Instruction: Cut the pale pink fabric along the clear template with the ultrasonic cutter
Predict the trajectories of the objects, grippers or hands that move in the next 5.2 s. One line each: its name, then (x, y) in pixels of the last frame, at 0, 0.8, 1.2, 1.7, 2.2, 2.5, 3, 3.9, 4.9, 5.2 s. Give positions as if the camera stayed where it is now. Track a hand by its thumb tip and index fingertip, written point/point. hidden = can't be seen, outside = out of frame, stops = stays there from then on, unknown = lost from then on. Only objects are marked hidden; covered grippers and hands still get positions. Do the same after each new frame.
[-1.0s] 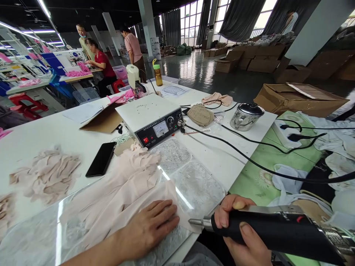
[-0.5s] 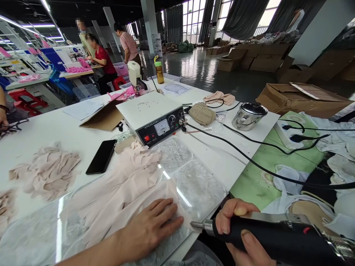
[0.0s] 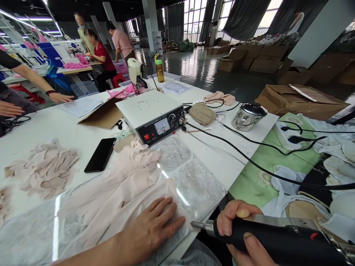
black handheld ultrasonic cutter: (275, 237) (267, 235) (264, 234) (267, 240) (267, 241) (264, 241) (263, 240) (253, 230) (243, 213) (235, 201)

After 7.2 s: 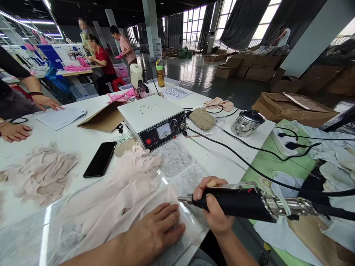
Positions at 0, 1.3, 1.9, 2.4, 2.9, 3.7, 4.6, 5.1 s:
black handheld ultrasonic cutter: (239, 203) (264, 229) (255, 226) (281, 227) (284, 250) (284, 250) (284, 250) (284, 243)
pale pink fabric piece: (140, 211) (140, 213) (140, 214) (145, 214) (152, 222) (157, 222) (162, 220) (163, 218)
left hand: (175, 235)/(186, 229) (175, 235)/(186, 228) (175, 237)/(185, 229) (147, 246)/(166, 233) (154, 244)/(170, 230) (160, 220)/(179, 210) (158, 217)/(180, 207) (163, 217)/(183, 211)
right hand: (209, 194)/(210, 190) (232, 213)/(228, 208) (219, 210)/(220, 209) (245, 199)/(246, 192) (199, 248)/(194, 229) (192, 239)/(184, 225) (204, 235)/(196, 229) (232, 223)/(241, 200)

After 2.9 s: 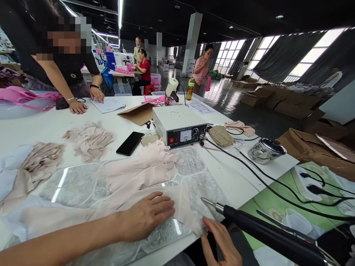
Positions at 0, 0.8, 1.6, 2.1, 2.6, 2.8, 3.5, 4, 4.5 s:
black handheld ultrasonic cutter: (272, 238) (272, 238) (272, 238) (282, 242) (283, 215) (273, 204) (261, 197) (176, 247) (176, 247)
pale pink fabric piece: (164, 199) (166, 202) (171, 202) (171, 203) (171, 203) (172, 203) (173, 201) (170, 201) (166, 205)
left hand: (162, 216)/(177, 211) (168, 203)/(186, 202) (167, 200)/(187, 199) (171, 202)/(189, 204) (170, 205)/(188, 206) (169, 206)/(189, 207) (169, 205)/(188, 205) (163, 212)/(177, 209) (160, 216)/(174, 214)
right hand: (198, 235)/(198, 217) (193, 226)/(190, 211) (205, 226)/(200, 219) (233, 228)/(246, 213) (254, 212)/(254, 204) (247, 209)/(244, 201) (241, 204)/(239, 200) (223, 227)/(222, 221) (195, 234)/(194, 215)

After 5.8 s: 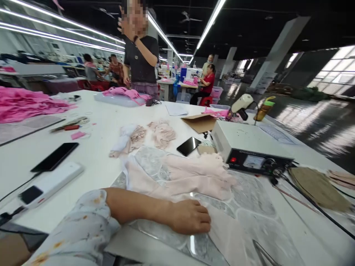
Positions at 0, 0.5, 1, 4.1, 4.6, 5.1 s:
pale pink fabric piece: (208, 222) (226, 236) (166, 203) (160, 207) (163, 199) (153, 189)
left hand: (203, 228)/(200, 230) (219, 221)/(224, 224) (148, 175)/(159, 183) (142, 174)/(145, 174) (141, 172)/(139, 173) (132, 160)/(135, 164)

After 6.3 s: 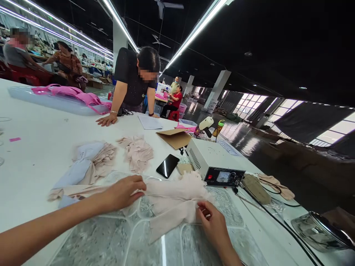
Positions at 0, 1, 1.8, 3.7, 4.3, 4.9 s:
black handheld ultrasonic cutter: hidden outside outside (318, 248) (287, 215) (280, 210)
pale pink fabric piece: (175, 216) (191, 220) (196, 258) (213, 244) (207, 243) (206, 243)
left hand: (140, 194)/(142, 195) (179, 207)/(176, 213) outside (202, 259)/(221, 243) (203, 261)/(219, 246) (205, 262)/(216, 246)
right hand: (198, 208)/(195, 207) (193, 224)/(195, 210) outside/(213, 265) outside (288, 251)/(284, 247) (277, 243)/(276, 241)

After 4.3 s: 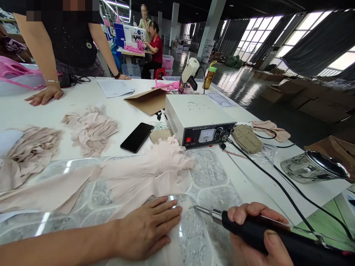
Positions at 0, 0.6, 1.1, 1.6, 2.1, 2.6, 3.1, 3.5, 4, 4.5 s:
black handheld ultrasonic cutter: (283, 240) (268, 228) hidden hidden hidden hidden hidden hidden hidden hidden
pale pink fabric piece: (158, 236) (158, 236) (158, 238) (158, 240) (158, 242) (158, 243) (158, 246) (157, 251) (161, 263) (156, 254)
left hand: (168, 238)/(186, 220) (169, 239)/(184, 220) (171, 241)/(182, 220) (170, 241)/(183, 220) (170, 242)/(182, 219) (170, 242)/(183, 221) (171, 242)/(181, 221) (170, 243)/(183, 223) (165, 254)/(179, 239) outside
right hand: (267, 225)/(264, 220) (254, 216)/(254, 213) (252, 216)/(253, 212) (242, 210)/(247, 209) (234, 216)/(235, 213) (233, 217)/(238, 216) (239, 225)/(241, 224) (250, 226)/(252, 222) (247, 223)/(250, 218) (251, 232)/(253, 223)

